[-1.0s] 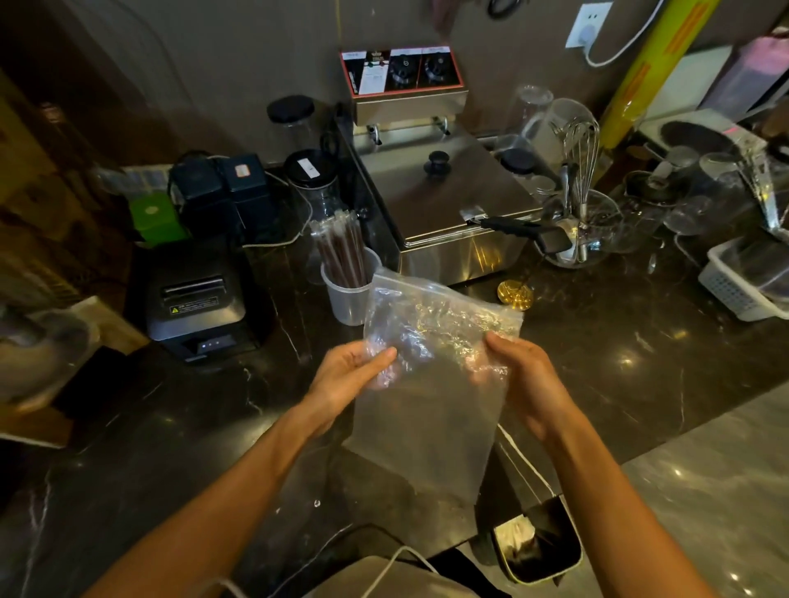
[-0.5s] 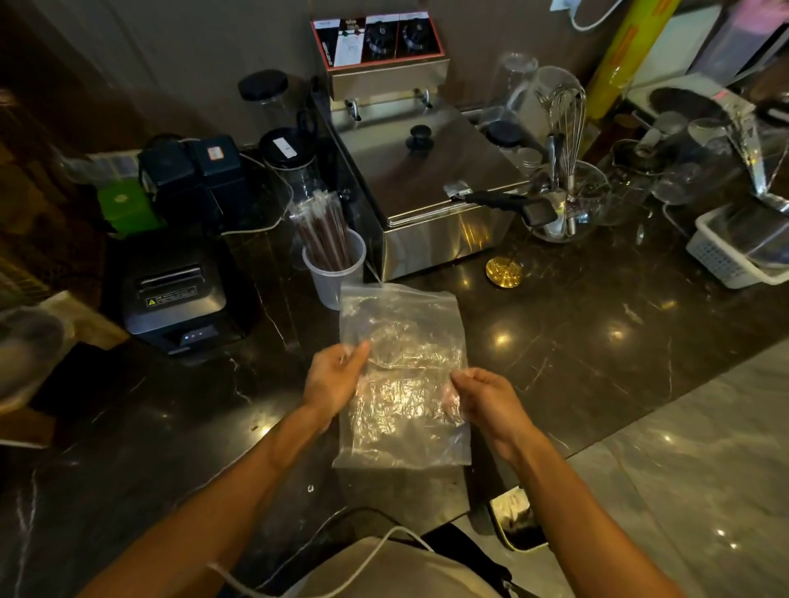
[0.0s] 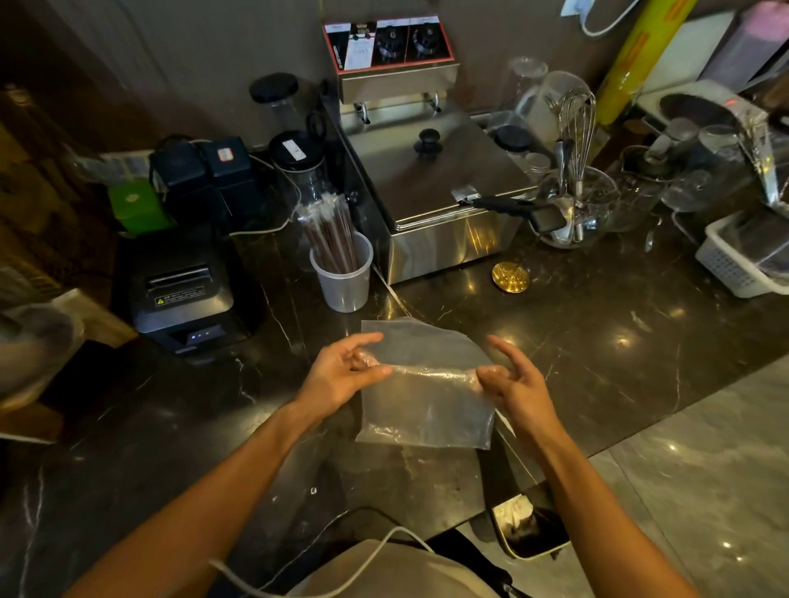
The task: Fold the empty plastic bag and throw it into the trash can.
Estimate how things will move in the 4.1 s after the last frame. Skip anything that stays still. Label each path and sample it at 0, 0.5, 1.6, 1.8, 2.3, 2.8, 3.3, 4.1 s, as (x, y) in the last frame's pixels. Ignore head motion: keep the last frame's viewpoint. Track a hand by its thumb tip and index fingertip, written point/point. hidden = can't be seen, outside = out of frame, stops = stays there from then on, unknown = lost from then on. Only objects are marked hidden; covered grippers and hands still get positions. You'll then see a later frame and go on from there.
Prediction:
clear plastic zip bag: (425, 382) (423, 373) (431, 375) (428, 379) (431, 380) (438, 376) (433, 410) (418, 408)
left hand: (386, 372)/(383, 335) (378, 341)/(381, 336) (400, 368)/(404, 362) (400, 365)/(403, 362) (398, 365)/(406, 352) (401, 377)/(409, 356) (394, 382)/(407, 383) (404, 382)/(400, 385)
right hand: (478, 372)/(487, 340) (477, 367)/(485, 366) (463, 367)/(460, 374) (459, 378)/(450, 381) (462, 381)/(452, 384) (471, 379)/(458, 369) (480, 383)/(466, 383) (439, 376)/(441, 375)

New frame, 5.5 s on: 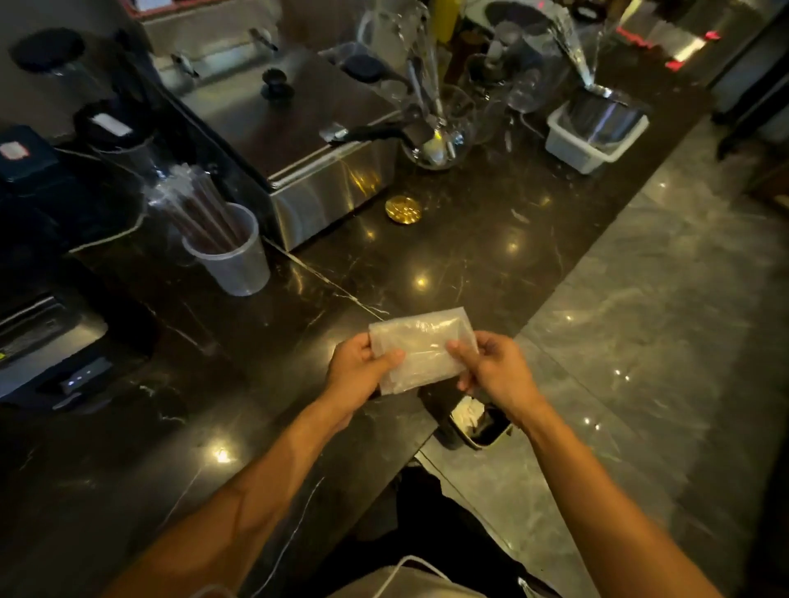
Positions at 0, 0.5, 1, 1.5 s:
clear plastic zip bag: (423, 349) (545, 374) (528, 404) (500, 409)
left hand: (411, 358)/(406, 337) (532, 385)/(521, 364) (519, 407)/(509, 405) (497, 412)/(478, 406)
right hand: (460, 347)/(458, 350) (583, 391)/(577, 384) (553, 413)/(553, 412) (522, 415)/(520, 414)

